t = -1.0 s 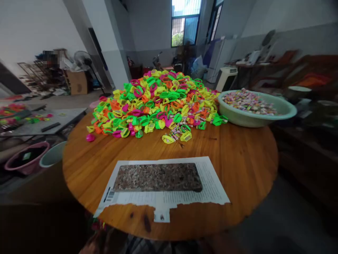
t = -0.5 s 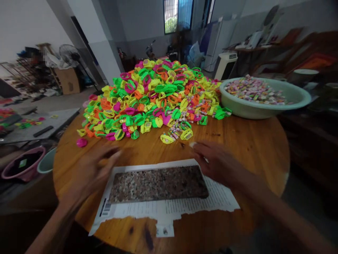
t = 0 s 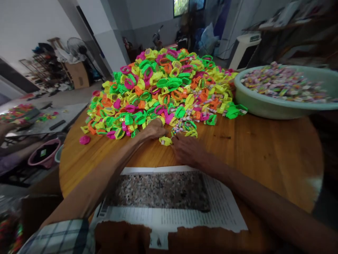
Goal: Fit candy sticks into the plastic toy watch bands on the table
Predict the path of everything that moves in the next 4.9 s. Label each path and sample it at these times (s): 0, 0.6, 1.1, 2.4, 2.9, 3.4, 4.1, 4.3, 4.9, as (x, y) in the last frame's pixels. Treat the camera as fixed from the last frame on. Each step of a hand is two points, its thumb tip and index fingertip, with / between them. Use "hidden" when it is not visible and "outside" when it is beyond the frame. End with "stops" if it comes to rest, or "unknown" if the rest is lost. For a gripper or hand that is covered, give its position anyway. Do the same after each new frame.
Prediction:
speckled stone slab: (158, 190) (158, 190) (158, 190) (154, 166) (153, 169) stops
torn printed paper sheet: (166, 210) (166, 210) (166, 210) (158, 180) (157, 184) stops
yellow toy watch band: (165, 141) (165, 141) (165, 141) (165, 141) (164, 141) (155, 146) (148, 155) stops
wrapped candy stick: hidden (172, 136) (192, 147) (185, 151) (188, 164) (186, 168) (162, 161) (158, 159) (160, 159)
right hand: (173, 148)/(172, 145) (174, 143)/(175, 144) (191, 153)/(197, 160) (185, 156)/(182, 150) (186, 168)/(191, 175) (190, 175)/(185, 173) (162, 166)/(163, 168) (158, 161)/(159, 164) (161, 167)/(160, 168)

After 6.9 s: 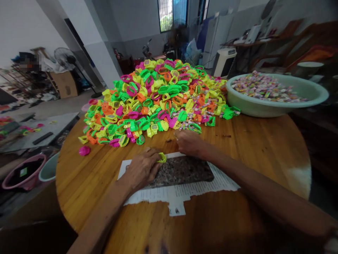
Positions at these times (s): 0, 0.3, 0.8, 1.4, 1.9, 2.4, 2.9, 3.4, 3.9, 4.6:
green toy watch band: (140, 140) (140, 140) (140, 140) (140, 140) (140, 140) (140, 140) (143, 140) (152, 155) (154, 155) (157, 162)
wrapped candy stick: (177, 140) (175, 166) (170, 163) (170, 161) (167, 161) hidden hidden hidden hidden hidden
wrapped candy stick: hidden hidden hidden hidden hidden (179, 138) (174, 156) (176, 160) (174, 158) (169, 157)
left hand: (161, 163)/(162, 163) (161, 164)/(164, 161) (162, 163)/(164, 162) (162, 164)/(165, 163) (158, 164)/(164, 161) (98, 184)/(100, 175) (145, 140)/(140, 147) (152, 155)/(155, 146) (154, 150)/(156, 158) (162, 155)/(151, 165)
right hand: (180, 143)/(177, 143) (178, 167)/(177, 170) (174, 167)/(174, 167) (175, 167)/(173, 170) (172, 168)/(173, 172) (182, 139)/(184, 143) (183, 165)/(178, 164) (188, 170)/(183, 170) (178, 163)/(177, 165) (172, 162)/(172, 163)

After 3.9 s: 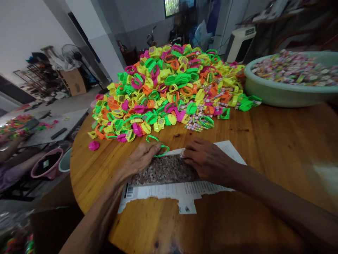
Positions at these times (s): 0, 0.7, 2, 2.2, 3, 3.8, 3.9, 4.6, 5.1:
green toy watch band: (162, 151) (165, 158) (160, 153) (161, 155) (159, 154) (155, 157) (156, 157) hidden hidden
wrapped candy stick: (183, 154) (177, 153) (179, 156) (175, 157) (172, 153) (167, 161) (169, 160) hidden hidden
left hand: (162, 145)/(164, 153) (170, 151)/(159, 160) (164, 155)/(165, 145) (162, 159)/(166, 152) (160, 157)/(165, 152) (158, 162)/(161, 153) (159, 162)/(162, 153) unknown
right hand: (188, 159)/(187, 161) (181, 158)/(181, 159) (181, 160)/(180, 160) (176, 160)/(176, 161) (179, 166)/(175, 166) (173, 167)/(175, 168) (171, 166)/(173, 166) (177, 150)/(180, 153) (196, 135)/(197, 138)

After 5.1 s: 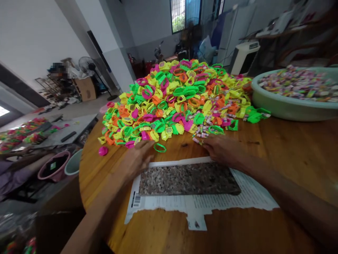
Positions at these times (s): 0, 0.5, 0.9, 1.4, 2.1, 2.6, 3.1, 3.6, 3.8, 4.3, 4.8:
green toy watch band: (160, 147) (167, 147) (177, 151) (177, 164) (176, 165) (174, 163) (80, 197) stops
yellow toy watch band: hidden hidden hidden (168, 133) (168, 133) (168, 133) (168, 133) (180, 128) (181, 129) (185, 160) (186, 162)
wrapped candy stick: (198, 141) (185, 149) (190, 148) (190, 164) (189, 167) (187, 171) (93, 194) stops
wrapped candy stick: hidden hidden hidden hidden hidden hidden (201, 133) (197, 136) (196, 137) (202, 167) (197, 168)
left hand: (152, 155)/(156, 143) (170, 151)/(168, 148) (181, 151)/(175, 145) (179, 167)/(183, 160) (179, 167)/(184, 163) (170, 167)/(175, 159) (151, 150)/(154, 143) (181, 123)/(173, 125) (182, 125)/(177, 129) (183, 162)/(186, 160) (185, 168)/(190, 167)
right hand: (205, 145)/(206, 148) (184, 150)/(189, 151) (191, 151)/(193, 154) (194, 168)/(194, 172) (195, 176)/(191, 177) (194, 165)/(195, 168) (208, 144)/(204, 142) (203, 144)/(201, 144) (201, 145)/(199, 144) (209, 171)/(210, 174) (200, 171)/(200, 175)

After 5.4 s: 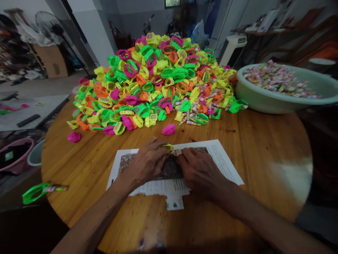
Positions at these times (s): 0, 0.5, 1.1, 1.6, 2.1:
pink toy watch band: (169, 129) (169, 129) (169, 129) (169, 131) (164, 149)
wrapped candy stick: hidden hidden (188, 121) (189, 122) (179, 152)
left hand: (168, 154)/(172, 156) (161, 153)/(166, 154) (136, 144)/(138, 136) (172, 133)/(171, 134) (162, 156)/(169, 153)
right hand: (186, 165)/(180, 165) (180, 161)/(181, 164) (197, 130)/(196, 131) (195, 130)/(192, 129) (186, 159)/(183, 159)

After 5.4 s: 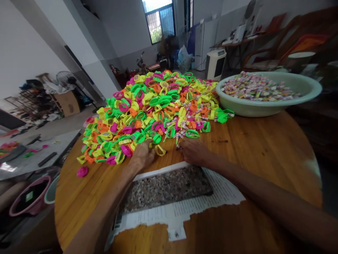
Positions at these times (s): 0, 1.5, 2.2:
wrapped candy stick: (178, 145) (168, 176) (168, 173)
right hand: (183, 150)/(183, 150) (173, 181)/(174, 183) (175, 186)/(173, 187)

